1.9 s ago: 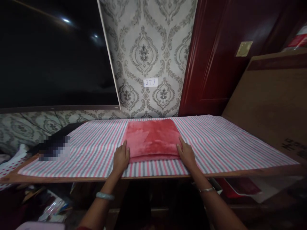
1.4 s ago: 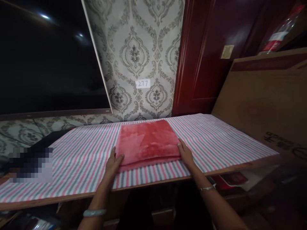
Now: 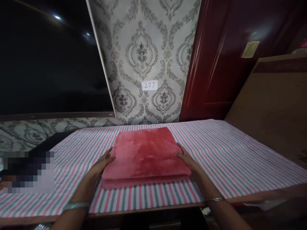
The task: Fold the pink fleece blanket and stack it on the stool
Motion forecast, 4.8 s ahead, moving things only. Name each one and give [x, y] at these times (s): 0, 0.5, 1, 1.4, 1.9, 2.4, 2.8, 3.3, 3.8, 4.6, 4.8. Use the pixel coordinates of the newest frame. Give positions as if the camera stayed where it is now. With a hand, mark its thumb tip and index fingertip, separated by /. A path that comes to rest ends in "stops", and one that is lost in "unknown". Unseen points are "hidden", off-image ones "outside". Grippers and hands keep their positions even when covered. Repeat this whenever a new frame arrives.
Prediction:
left hand: [119, 155]/[118, 146] [137, 131]/[133, 123] [137, 137]/[132, 133] [136, 137]/[132, 133] [134, 143]/[130, 137] [130, 156]/[129, 145] [127, 159]/[127, 148] [150, 184]/[150, 164] [146, 187]/[149, 170] [132, 165]/[130, 153] [130, 163]/[129, 152]
right hand: [174, 153]/[174, 144] [157, 128]/[157, 121] [155, 134]/[156, 131] [154, 134]/[156, 130] [160, 140]/[162, 132] [159, 151]/[160, 141] [167, 158]/[166, 147] [157, 177]/[153, 160] [164, 183]/[157, 168] [160, 162]/[159, 150] [162, 161]/[160, 149]

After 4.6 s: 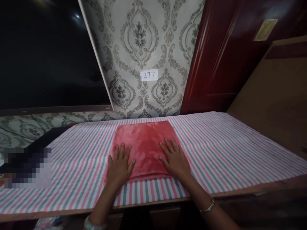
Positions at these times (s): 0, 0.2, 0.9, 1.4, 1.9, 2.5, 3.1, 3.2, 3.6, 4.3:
folded pink fleece blanket: [146, 149] [146, 149] [142, 150] [142, 148] [154, 137] [158, 145] [154, 145] [154, 145] [156, 143] [159, 141]
left hand: [132, 159]/[129, 147] [130, 158]/[128, 147] [111, 148]/[107, 146] [117, 139]/[109, 132] [129, 134]/[124, 125] [152, 128]/[150, 119] [172, 138]/[171, 129] stops
right hand: [160, 156]/[160, 144] [162, 155]/[161, 143] [177, 144]/[177, 141] [176, 142]/[173, 130] [192, 141]/[191, 126] [190, 148]/[186, 136] [186, 127]/[183, 124] [182, 127]/[180, 125] [180, 123]/[180, 124] [185, 123]/[183, 122]

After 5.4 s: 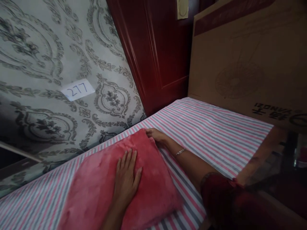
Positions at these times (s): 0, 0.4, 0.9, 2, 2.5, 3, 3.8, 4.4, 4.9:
folded pink fleece blanket: [120, 182] [121, 187] [121, 187] [121, 187] [121, 190] [118, 195] [118, 190] outside [54, 188]
left hand: [138, 167]/[136, 152] [142, 170]/[142, 154] [139, 170]/[139, 159] [99, 187]/[99, 172] outside/[68, 213] outside outside unknown
right hand: [144, 138]/[142, 139] [145, 128]/[141, 126] [138, 147]/[138, 139] [137, 174]/[134, 159] [165, 177]/[166, 157] [166, 216]/[152, 197] [175, 200]/[158, 187] [180, 193]/[164, 168] [140, 137]/[133, 114]

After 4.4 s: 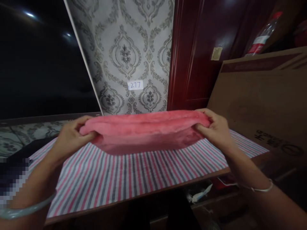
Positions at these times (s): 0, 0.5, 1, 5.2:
folded pink fleece blanket: [145, 131] [141, 115] [145, 151] [159, 152]
left hand: [100, 129]/[100, 125] [99, 107]/[96, 105] [106, 177]/[111, 169] [115, 149]/[117, 147]
right hand: [194, 124]/[190, 116] [184, 103]/[182, 96] [182, 168]/[175, 161] [167, 175]/[171, 157]

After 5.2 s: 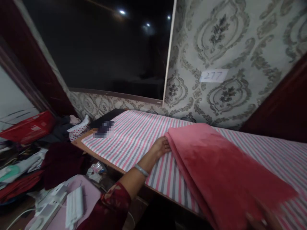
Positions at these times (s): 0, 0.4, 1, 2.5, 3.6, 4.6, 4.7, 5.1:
folded pink fleece blanket: [223, 169] [210, 163] [187, 161] [196, 164] stops
left hand: [170, 139]/[171, 138] [188, 138]/[174, 122] [167, 146]/[156, 137] [215, 176]/[224, 167] unknown
right hand: [239, 212]/[247, 189] [243, 198]/[247, 185] [277, 180]/[269, 174] [260, 170]/[249, 156] [213, 144]/[208, 137] [196, 174]/[192, 156] [196, 175]/[192, 157] [257, 173]/[253, 163]

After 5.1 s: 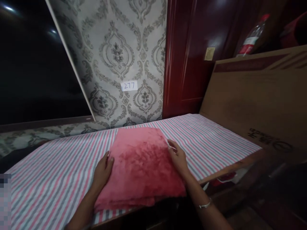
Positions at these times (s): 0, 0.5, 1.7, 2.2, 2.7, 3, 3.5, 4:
folded pink fleece blanket: [140, 166] [139, 167] [154, 129] [194, 130] outside hidden hidden hidden
left hand: [113, 158]/[110, 152] [116, 146]/[109, 144] unknown

